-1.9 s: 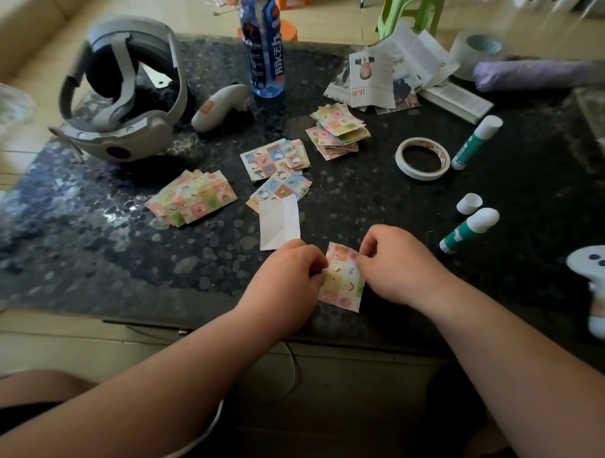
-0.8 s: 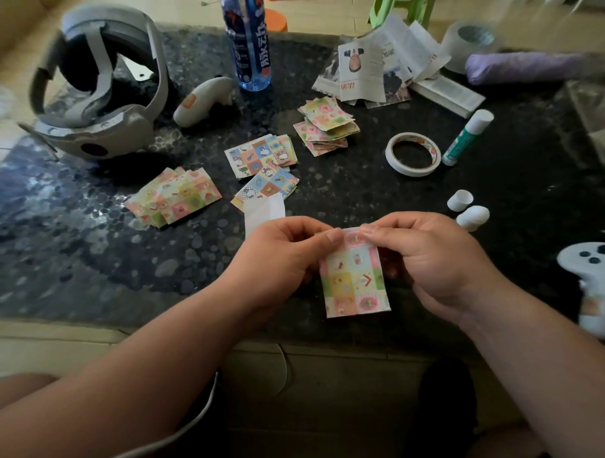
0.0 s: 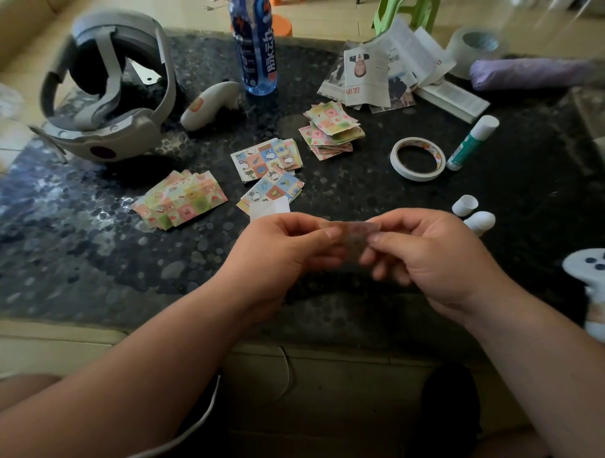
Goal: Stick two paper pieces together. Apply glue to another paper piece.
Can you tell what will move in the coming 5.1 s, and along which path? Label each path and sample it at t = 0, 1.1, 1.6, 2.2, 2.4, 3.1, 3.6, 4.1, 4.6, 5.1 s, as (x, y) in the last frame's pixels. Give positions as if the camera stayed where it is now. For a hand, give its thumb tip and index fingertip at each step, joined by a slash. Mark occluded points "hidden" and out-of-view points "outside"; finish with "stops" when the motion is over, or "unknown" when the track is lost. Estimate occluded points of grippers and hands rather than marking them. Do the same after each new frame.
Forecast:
pink and green patterned paper piece: (354, 241) (336, 223) (360, 178) stops
white creased paper piece: (269, 207) (269, 207) (269, 207) (270, 227) (275, 228) (271, 231) (288, 233) (353, 237) (351, 267) (351, 267)
white creased paper piece: hidden hidden hidden hidden hidden hidden hidden (303, 239) (327, 226) (298, 210)
left hand: (339, 230)/(339, 236) (322, 229)/(308, 215) (285, 241)/(277, 223) (281, 249)/(273, 222) (279, 248)/(276, 224) (270, 232)/(271, 213) (270, 207)/(255, 198) (286, 242)/(269, 215) (314, 229)/(319, 239) (278, 204)/(285, 221)
right hand: (372, 234)/(361, 234) (348, 252)/(345, 246) (320, 216)/(329, 207) (292, 230)/(303, 211) (288, 229)/(297, 213) (285, 232)/(290, 215) (294, 223)/(294, 225) (362, 228)/(364, 217) (339, 230)/(353, 222) (347, 212)/(348, 226)

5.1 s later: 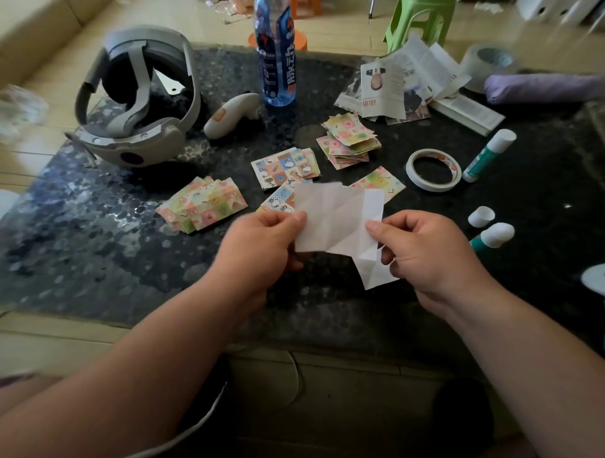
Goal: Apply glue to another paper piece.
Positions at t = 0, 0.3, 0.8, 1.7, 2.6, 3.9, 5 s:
white creased paper piece: (376, 271) (376, 271) (376, 271) (365, 249) (400, 297) (398, 298) (386, 282)
white creased paper piece: (320, 217) (217, 165) (287, 233) stops
white creased paper piece: (359, 222) (314, 218) (313, 237) (327, 265) (326, 255) stops
uncapped green and white glue stick: (489, 239) (489, 239) (489, 239) (489, 239) (489, 247) (445, 277) (480, 209)
left hand: (301, 211)/(307, 227) (207, 170)/(209, 178) (305, 231)/(302, 247) (332, 233)/(319, 233) (417, 270)/(409, 277) (444, 263)/(408, 256) (418, 334)/(390, 275)
right hand: (367, 220)/(368, 234) (325, 220)/(328, 230) (349, 203)/(336, 227) (374, 257)/(380, 261) (463, 253)/(486, 239) (429, 275)/(415, 272) (458, 195)/(459, 210)

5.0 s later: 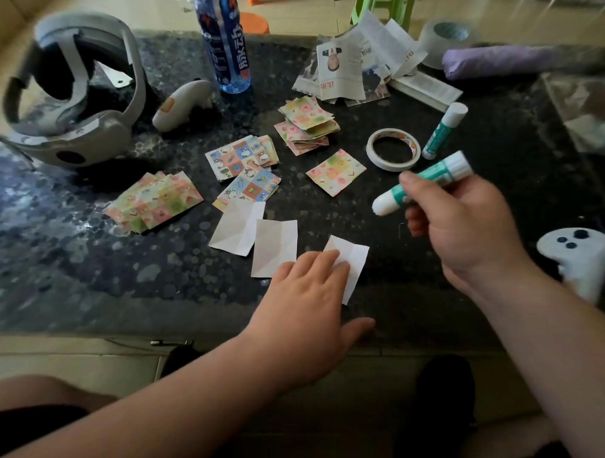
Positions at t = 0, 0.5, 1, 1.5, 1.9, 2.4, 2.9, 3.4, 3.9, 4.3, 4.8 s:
white creased paper piece: (346, 266) (348, 258) (345, 256) (344, 258) (344, 257) (343, 257) (346, 261) (343, 270) (346, 274) (350, 275) (352, 277)
uncapped green and white glue stick: (422, 183) (355, 211) (350, 218) (351, 221) (360, 221) (368, 228) (415, 203) (439, 205) (436, 212) (415, 220) (386, 230)
left hand: (375, 316)/(349, 259) (380, 320)/(360, 254) (379, 322)/(361, 253) (381, 329)/(360, 258) (381, 330)/(360, 258) (381, 331)/(360, 262) (359, 290)/(351, 278) (340, 252)/(342, 201) (340, 249)/(338, 240) (332, 256)/(339, 238) (354, 264)/(355, 233)
right hand: (404, 172)/(407, 187) (338, 212)/(348, 218) (336, 224)/(349, 226) (337, 228)/(349, 230) (342, 230)/(354, 233) (350, 234)/(364, 238) (396, 196)/(406, 201) (415, 192)/(419, 197) (411, 198)/(412, 207) (389, 212)/(395, 217) (368, 232)/(380, 236)

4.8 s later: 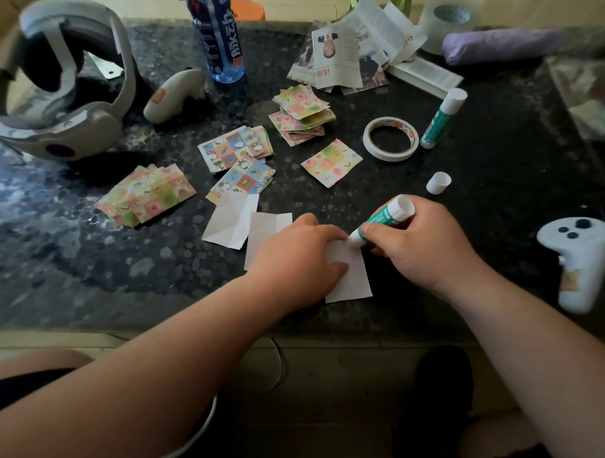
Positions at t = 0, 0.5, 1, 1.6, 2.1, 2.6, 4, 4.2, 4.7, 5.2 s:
uncapped green and white glue stick: (380, 221) (376, 227) (379, 234) (383, 250) (384, 265) (449, 184) (418, 197) (399, 218) (389, 235) (383, 240)
left hand: (350, 256)/(350, 225) (347, 256)/(348, 228) (348, 256)/(347, 227) (348, 256)/(346, 228) (348, 256)/(345, 228) (342, 259)/(343, 193) (350, 286)/(355, 256) (351, 283)/(358, 252) (354, 283)/(350, 261) (353, 282)/(356, 246)
right hand: (363, 224)/(375, 227) (361, 233)/(376, 235) (362, 240)/(377, 242) (363, 258)/(382, 256) (366, 278)/(383, 273) (419, 185)/(413, 161) (389, 193)/(389, 191) (377, 209)/(387, 229) (370, 236)/(379, 242) (367, 243)/(373, 246)

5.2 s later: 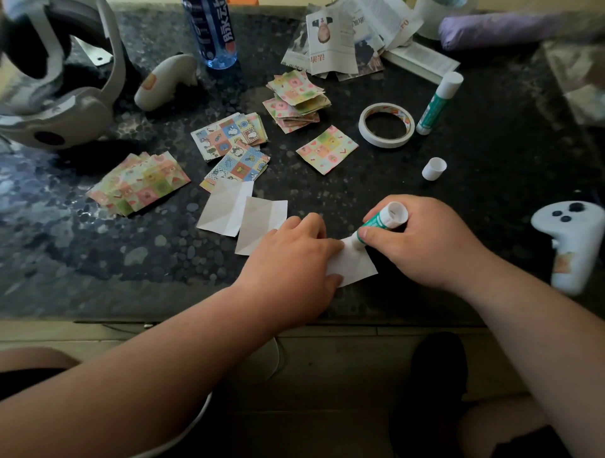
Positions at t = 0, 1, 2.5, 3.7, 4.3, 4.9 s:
uncapped green and white glue stick: (378, 225) (379, 227) (400, 223) (381, 202) (388, 200) (368, 226)
left hand: (348, 267)/(352, 232) (348, 261)/(349, 240) (348, 262)/(348, 243) (339, 242)/(317, 234) (330, 260)/(336, 241) (337, 257)/(341, 237)
right hand: (362, 228)/(368, 231) (360, 231)/(365, 232) (383, 219)/(382, 225) (355, 238)/(357, 193) (375, 186)/(375, 196) (354, 224)/(356, 223)

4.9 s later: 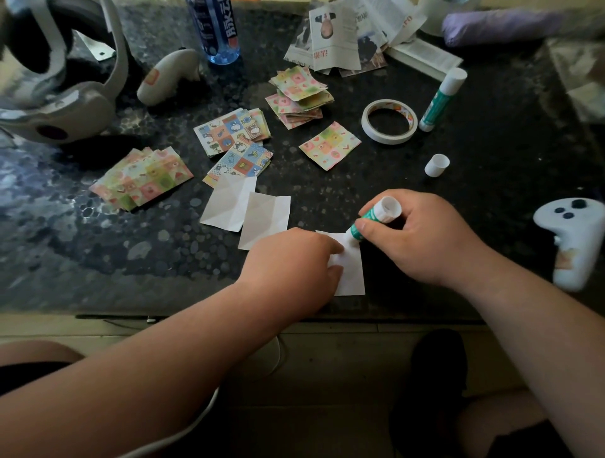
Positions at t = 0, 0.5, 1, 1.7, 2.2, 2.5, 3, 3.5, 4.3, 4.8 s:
uncapped green and white glue stick: (372, 221) (374, 225) (375, 230) (373, 238) (374, 243) (372, 254) (406, 215) (407, 213) (369, 236) (367, 238)
left hand: (341, 252)/(345, 232) (341, 257)/(345, 236) (340, 262)/(346, 240) (341, 263)/(347, 238) (342, 261)/(348, 235) (343, 260)/(347, 236) (344, 253)/(340, 211) (318, 249)/(324, 212) (331, 271)/(337, 250) (330, 269)/(338, 245)
right hand: (358, 219)/(360, 218) (358, 225)/(361, 227) (361, 230)/(363, 233) (356, 242)/(360, 244) (360, 247)/(365, 249) (357, 259)/(365, 261) (393, 203)/(402, 218) (394, 199)/(405, 214) (355, 226)/(364, 236) (352, 232)/(360, 239)

